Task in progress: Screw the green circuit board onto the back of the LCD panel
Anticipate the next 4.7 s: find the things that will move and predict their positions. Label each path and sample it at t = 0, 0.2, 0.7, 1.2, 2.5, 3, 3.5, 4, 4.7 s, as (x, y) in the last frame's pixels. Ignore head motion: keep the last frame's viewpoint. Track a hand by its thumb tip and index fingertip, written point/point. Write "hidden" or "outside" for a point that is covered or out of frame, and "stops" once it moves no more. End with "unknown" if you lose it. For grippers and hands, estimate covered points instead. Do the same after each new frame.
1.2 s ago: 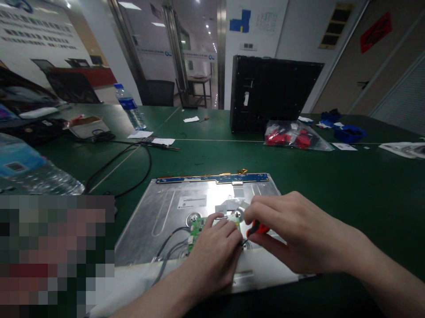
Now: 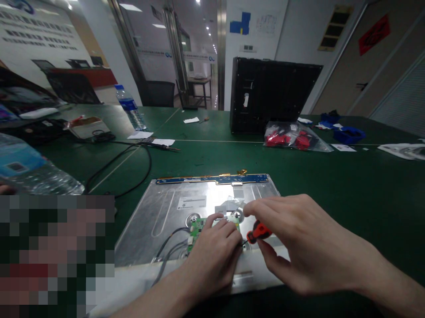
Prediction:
right hand: (258, 248)/(255, 235) (249, 234)/(255, 226) (257, 236)/(254, 226) (260, 237)/(251, 231) (262, 236)/(255, 222) (252, 245)/(253, 223) (249, 237)/(256, 223) (256, 229)/(253, 218) (247, 243)/(254, 227)

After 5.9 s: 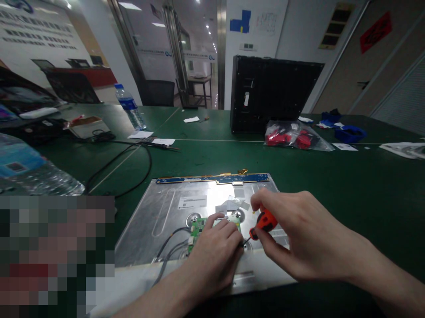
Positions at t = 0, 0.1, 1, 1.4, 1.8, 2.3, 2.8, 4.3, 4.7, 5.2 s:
orange and black screwdriver: (261, 226) (260, 225) (260, 232) (259, 229) (260, 229) (261, 230) (261, 229) (261, 227) (261, 226) (272, 216)
right hand: (260, 231)/(252, 218) (259, 234)/(253, 219) (255, 247)/(252, 226) (255, 245)/(255, 224) (253, 244)/(252, 224) (257, 234)/(252, 226) (255, 238)/(253, 227) (265, 239)/(253, 226) (257, 231)/(253, 221) (260, 222)/(261, 209)

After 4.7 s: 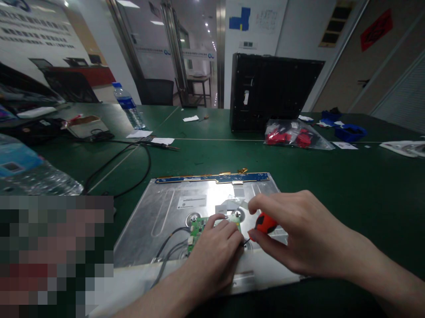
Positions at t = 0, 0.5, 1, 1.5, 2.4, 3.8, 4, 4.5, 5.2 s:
orange and black screwdriver: (262, 226) (272, 216) (299, 185) (274, 219) (297, 211) (345, 217) (352, 214) (320, 192) (317, 188)
silver LCD panel: (209, 231) (209, 231) (209, 231) (209, 236) (253, 225) (301, 205) (302, 204) (317, 201) (324, 201)
green circuit board: (211, 231) (211, 231) (211, 231) (211, 231) (263, 230) (311, 209) (313, 209) (323, 209) (329, 208)
left hand: (239, 247)/(245, 247) (240, 246)/(245, 248) (245, 247)/(243, 238) (171, 221)/(174, 202) (204, 252)/(207, 217) (271, 233)/(264, 204) (274, 232)/(266, 203) (288, 241)/(283, 215) (291, 263)/(285, 214)
right hand: (257, 231)/(253, 221) (261, 222)/(261, 209) (277, 194)/(287, 183) (270, 221)/(263, 210) (288, 210)/(289, 214) (339, 221)/(333, 219) (342, 216)/(337, 215) (306, 192)/(317, 199) (310, 190)/(308, 187)

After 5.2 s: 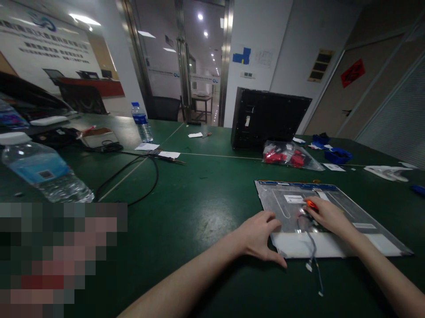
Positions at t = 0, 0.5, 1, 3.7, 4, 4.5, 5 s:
orange and black screwdriver: (312, 205) (336, 227) (335, 230) (361, 223) (313, 243) (211, 301) (269, 269)
silver LCD panel: (317, 216) (319, 214) (318, 215) (381, 214) (355, 228) (291, 247) (251, 247)
green circuit board: (321, 222) (327, 215) (327, 215) hidden (374, 235) (300, 252) (254, 250)
left hand: (291, 274)/(284, 228) (297, 267)/(275, 215) unknown
right hand: (306, 206)/(303, 204) (327, 227)/(323, 224) (327, 230)/(322, 229) (354, 219)/(365, 236) (309, 240)/(316, 249) outside/(217, 263) (260, 274)/(250, 256)

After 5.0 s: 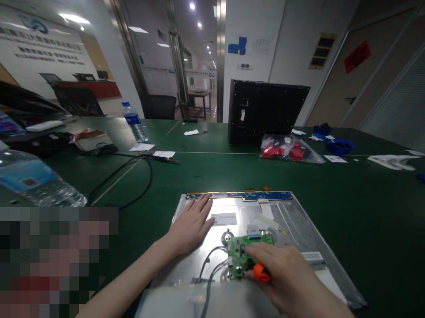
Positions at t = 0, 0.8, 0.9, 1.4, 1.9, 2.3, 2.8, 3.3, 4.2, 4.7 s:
orange and black screwdriver: (262, 273) (251, 254) (251, 255) (251, 256) (262, 238) (273, 229) (264, 233) (262, 230) (209, 219) (222, 210)
silver LCD panel: (244, 249) (218, 252) stops
green circuit board: (248, 253) (221, 261) (221, 262) (222, 260) (223, 243) (222, 253) (222, 264) stops
left hand: (214, 218)/(213, 201) (188, 219)/(194, 204) (192, 220)/(197, 205) (200, 304)/(212, 243) (209, 253)/(209, 245) (210, 280)/(211, 243) (199, 296)/(211, 233) (187, 232)/(189, 232) (174, 279)/(176, 281) (199, 232)/(194, 237)
right hand: (253, 279)/(243, 260) (248, 283)/(227, 234) (249, 282)/(228, 232) (244, 281)/(232, 234) (248, 242)/(241, 223) (263, 246)/(258, 228) (261, 239)/(256, 241) (263, 237)/(259, 238) (205, 229)/(204, 225) (218, 218)/(216, 215)

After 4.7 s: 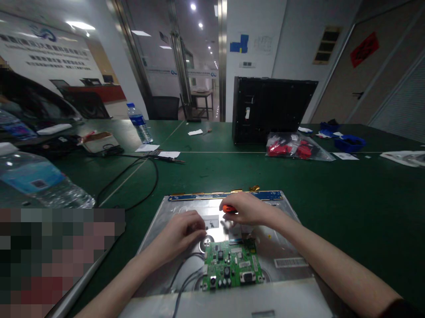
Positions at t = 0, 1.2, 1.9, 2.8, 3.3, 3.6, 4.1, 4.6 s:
orange and black screwdriver: (229, 209) (256, 219) (258, 260) (265, 251) (259, 253) (259, 253) (290, 216) (255, 215)
green circuit board: (232, 264) (232, 264) (230, 264) (230, 262) (228, 265) (229, 264) (230, 268) (229, 272)
left hand: (206, 231)/(202, 237) (206, 224)/(210, 223) (194, 263)/(214, 248) (201, 260)/(216, 248) (208, 266)/(216, 249) (204, 263)/(214, 249) (209, 254)/(213, 243) (201, 209)/(199, 213)
right hand: (225, 218)/(223, 215) (255, 231)/(251, 226) (264, 264)/(244, 253) (261, 257)/(245, 251) (256, 297)/(238, 241) (255, 295)/(238, 242) (266, 218)/(258, 212) (247, 176)/(234, 197)

